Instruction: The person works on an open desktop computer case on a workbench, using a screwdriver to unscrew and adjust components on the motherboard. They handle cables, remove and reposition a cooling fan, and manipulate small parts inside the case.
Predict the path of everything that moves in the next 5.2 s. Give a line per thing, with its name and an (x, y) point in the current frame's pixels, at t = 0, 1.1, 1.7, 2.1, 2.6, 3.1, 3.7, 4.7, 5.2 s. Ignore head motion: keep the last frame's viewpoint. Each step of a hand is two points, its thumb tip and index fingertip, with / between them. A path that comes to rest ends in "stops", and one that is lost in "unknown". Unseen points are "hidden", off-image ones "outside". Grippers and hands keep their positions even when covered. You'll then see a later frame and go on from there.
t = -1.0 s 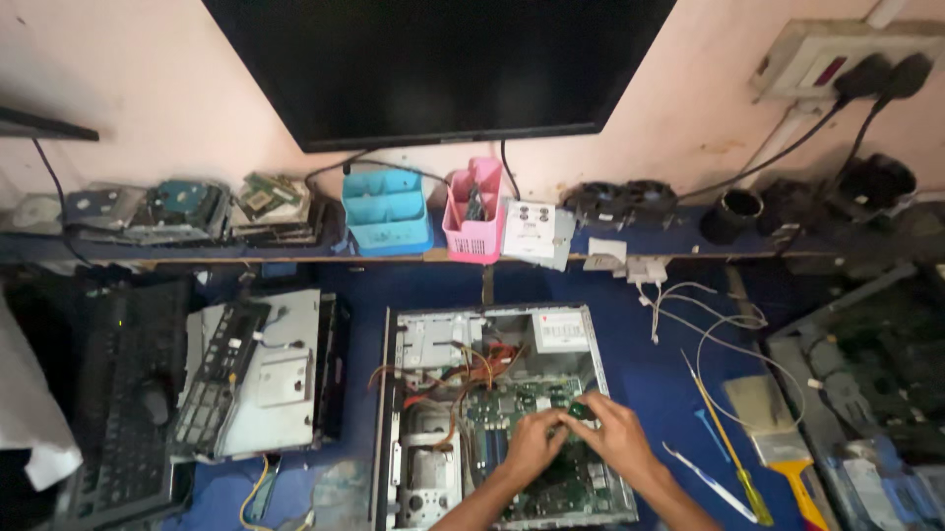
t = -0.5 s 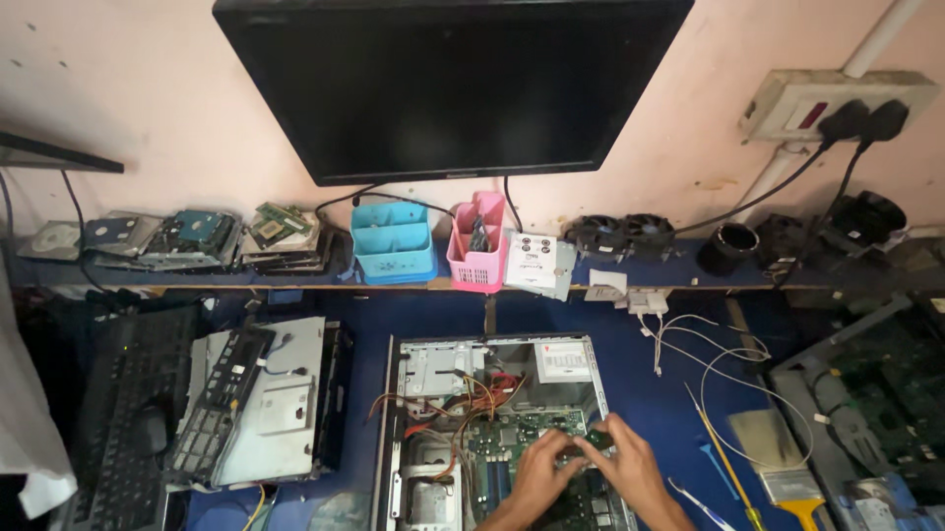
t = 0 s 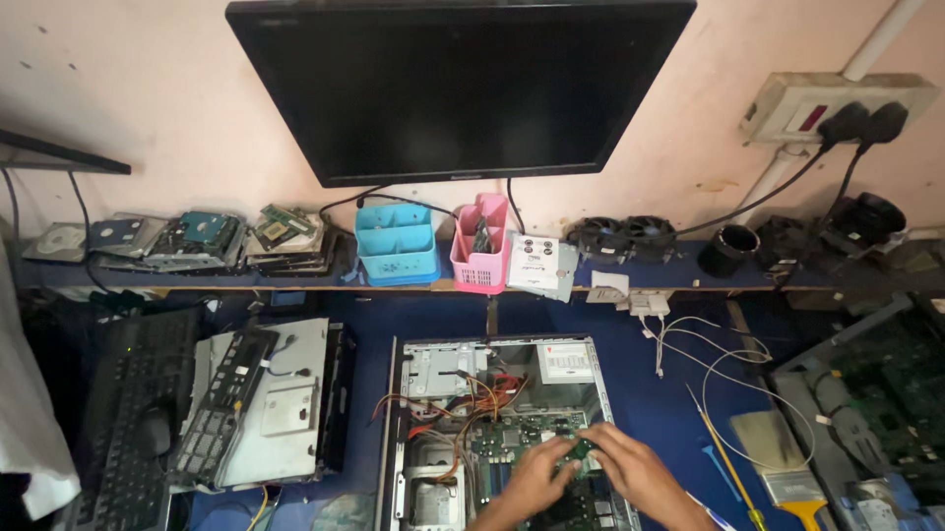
green-handled screwdriver: (577, 451) (586, 457) (587, 455) (587, 452) (582, 456) (580, 461) (581, 457) outside outside
left hand: (580, 466)/(575, 444) (588, 467)/(588, 450) (595, 474)/(587, 450) (593, 475)/(588, 450) (590, 477)/(581, 449) (590, 474)/(584, 454) (593, 473)/(585, 455) outside/(546, 479) outside/(550, 484)
right hand: (591, 456)/(585, 433) (594, 460)/(593, 439) (591, 457)/(611, 450) (593, 462)/(611, 446) (588, 457)/(606, 446) (579, 464)/(594, 449) (592, 471)/(584, 447) outside/(643, 518) outside

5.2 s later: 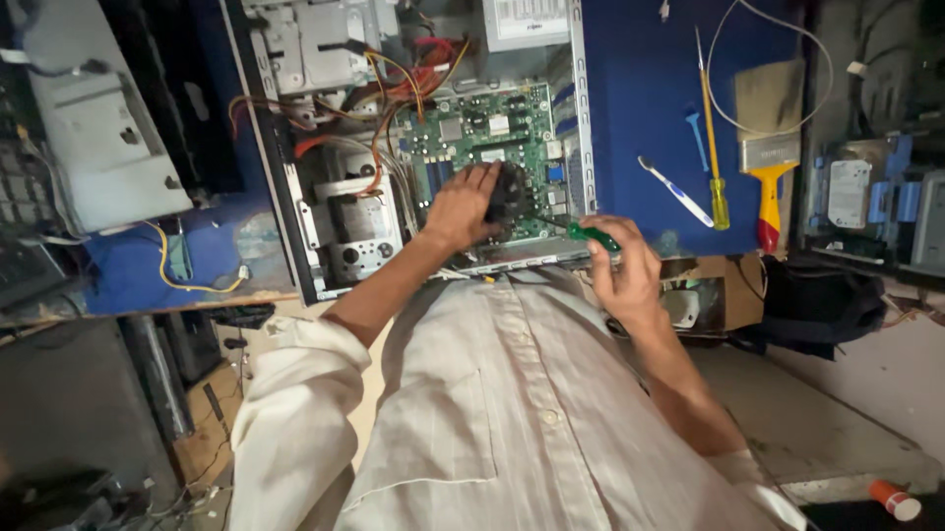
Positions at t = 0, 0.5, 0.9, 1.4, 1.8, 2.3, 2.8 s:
green-handled screwdriver: (580, 232) (573, 237) (565, 234) (562, 227) (567, 219) (557, 221) (550, 221)
left hand: (497, 230)/(495, 160) (494, 226)/(493, 158) (496, 226)/(494, 158) (493, 233)/(496, 157) (519, 233)/(533, 186) (561, 237)/(566, 210) (556, 236)/(563, 211)
right hand: (593, 238)/(599, 224) (577, 240)/(583, 227) (568, 237)/(572, 223) (573, 241)/(571, 216) (549, 220)/(597, 222) (583, 238)/(577, 211) (570, 241)/(572, 214)

